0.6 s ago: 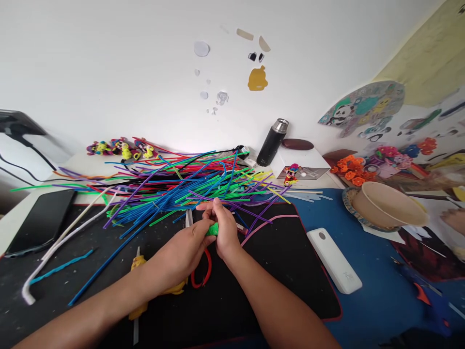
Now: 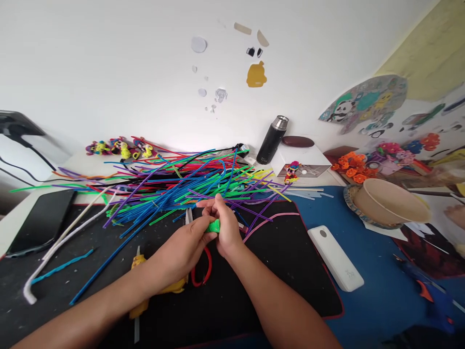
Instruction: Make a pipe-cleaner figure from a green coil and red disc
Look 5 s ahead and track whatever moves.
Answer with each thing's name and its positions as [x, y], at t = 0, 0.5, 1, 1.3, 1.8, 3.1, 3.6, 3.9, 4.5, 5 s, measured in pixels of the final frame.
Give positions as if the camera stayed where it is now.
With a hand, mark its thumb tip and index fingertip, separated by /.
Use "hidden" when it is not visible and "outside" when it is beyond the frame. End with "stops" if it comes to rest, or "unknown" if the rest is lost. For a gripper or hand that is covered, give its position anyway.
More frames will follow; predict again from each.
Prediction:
green pipe-cleaner coil: [214, 226] [218, 235] [216, 234] [216, 235] [197, 206] [197, 207] [199, 207] [199, 209] [197, 207] [191, 200]
left hand: [212, 233]/[215, 235] [215, 240]/[217, 245] [215, 239]/[217, 243] [218, 240]/[220, 243] [201, 209]/[198, 217] [205, 209]/[203, 219] [208, 213]/[203, 213] [206, 222]/[208, 199] [205, 218]/[202, 203] [200, 212]/[194, 193]
right hand: [216, 192]/[198, 207] [219, 187]/[205, 202] [222, 189]/[207, 207] [221, 189]/[205, 206] [213, 191]/[201, 194] [204, 202]/[200, 203] [208, 196]/[204, 207] [209, 196]/[211, 214] [207, 195]/[205, 206] [201, 200]/[199, 197]

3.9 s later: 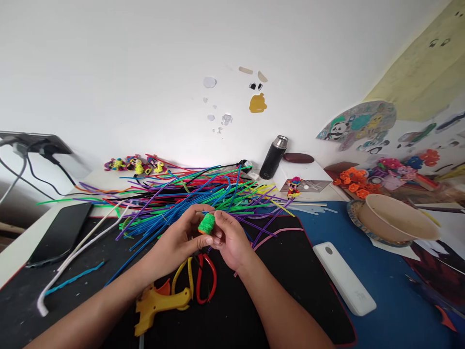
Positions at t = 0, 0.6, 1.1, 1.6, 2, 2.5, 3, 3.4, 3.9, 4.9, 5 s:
green pipe-cleaner coil: [207, 223] [205, 221] [200, 214] [201, 214] [203, 214] [203, 214] [206, 220] stops
left hand: [213, 235]/[215, 213] [212, 231]/[209, 217] [207, 226]/[202, 208] [206, 225]/[209, 203] [208, 225]/[211, 206] [208, 224]/[210, 205] [210, 230]/[215, 212] [209, 230]/[213, 212] [209, 230]/[214, 211] [204, 219]/[211, 213] [204, 219]/[211, 213]
right hand: [217, 210]/[217, 228] [215, 209]/[212, 220] [209, 214]/[206, 211] [204, 218]/[205, 212] [205, 218]/[208, 209] [204, 218]/[207, 211] [211, 212]/[210, 216] [211, 212]/[210, 217] [210, 213]/[207, 220] [209, 215]/[208, 221] [210, 215]/[209, 223]

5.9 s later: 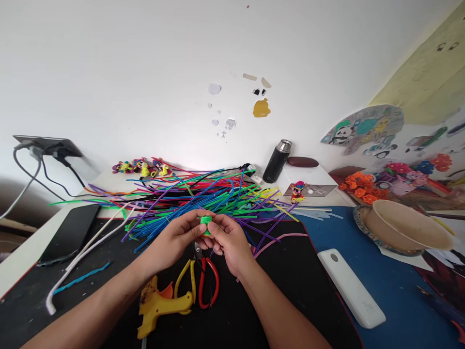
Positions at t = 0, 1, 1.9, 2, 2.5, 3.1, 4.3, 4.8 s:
green pipe-cleaner coil: [206, 225] [205, 227] [206, 225] [205, 223] [204, 225] [196, 213] [199, 195] [200, 201]
left hand: [210, 224]/[216, 218] [211, 220]/[215, 220] [211, 217]/[218, 216] [212, 217]/[218, 216] [211, 218]/[221, 218] [206, 213]/[209, 211] [205, 189]/[208, 193] [196, 189]/[209, 193]
right hand: [207, 222]/[209, 227] [206, 223]/[207, 224] [206, 221]/[208, 225] [206, 221]/[206, 225] [206, 220]/[207, 227] [215, 214]/[210, 223] [220, 210]/[215, 221] [220, 203]/[216, 216]

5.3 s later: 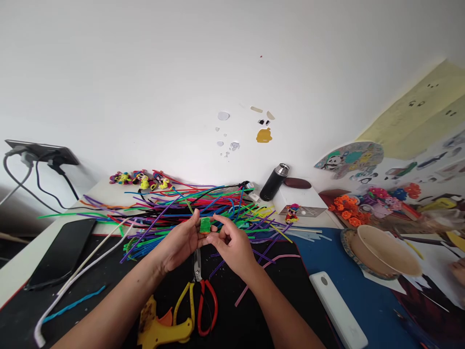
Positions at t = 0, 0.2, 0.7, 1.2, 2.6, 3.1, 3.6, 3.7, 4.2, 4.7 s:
green pipe-cleaner coil: [205, 225] [205, 226] [209, 231] [213, 232] [211, 234] stops
left hand: [201, 209]/[214, 222] [203, 209]/[215, 225] [210, 217]/[215, 229] [212, 231]/[214, 240] [214, 231]/[213, 241] [213, 232]/[208, 245] [213, 231]/[210, 244] [213, 231]/[209, 244] [211, 230]/[214, 241] [210, 230]/[209, 238]
right hand: [209, 236]/[210, 218] [206, 241]/[208, 218] [208, 241]/[207, 222] [210, 241]/[211, 223] [206, 243]/[209, 225] [206, 244]/[208, 226] [206, 245]/[209, 226] [205, 245]/[208, 227] [206, 245]/[209, 225] [203, 248]/[207, 226]

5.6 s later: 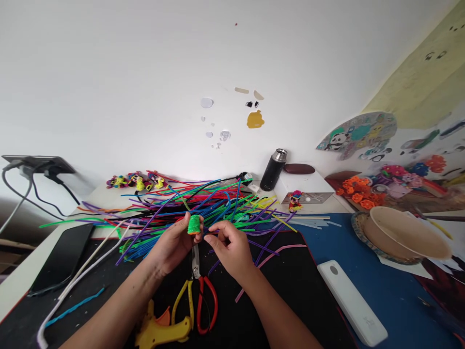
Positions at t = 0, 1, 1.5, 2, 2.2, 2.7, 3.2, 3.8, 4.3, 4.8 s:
green pipe-cleaner coil: [194, 225] [190, 229] [177, 213] [197, 228] [200, 232] [202, 232] [205, 232] [206, 232] [204, 227] [205, 228]
left hand: [192, 212]/[202, 220] [189, 216]/[200, 225] [175, 199]/[183, 206] [195, 215]/[201, 227] [201, 221]/[203, 235] [202, 223]/[207, 235] [199, 224]/[207, 228] [204, 243]/[210, 226] [201, 234]/[207, 219] [204, 235]/[206, 223]
right hand: [205, 235]/[208, 233] [241, 215]/[218, 201] [232, 215]/[211, 215] [198, 243]/[203, 218] [196, 247]/[200, 220] [201, 243]/[201, 223] [200, 243]/[201, 223] [203, 241]/[202, 224] [203, 239]/[206, 218] [204, 236]/[205, 221]

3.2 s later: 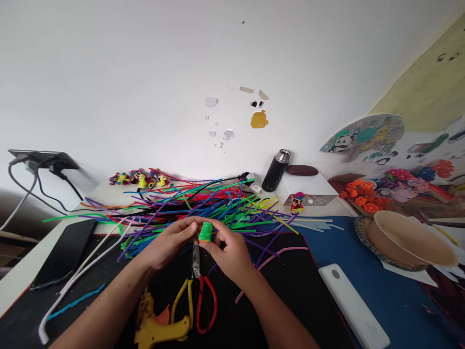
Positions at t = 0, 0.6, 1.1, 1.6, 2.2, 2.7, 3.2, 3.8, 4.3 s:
left hand: [200, 224]/[208, 228] [205, 243]/[211, 225] [203, 233]/[208, 219] [205, 234]/[207, 223] [205, 233]/[207, 220] [205, 235]/[207, 223] [205, 235]/[207, 223] [204, 235]/[207, 224] [199, 225]/[205, 222]

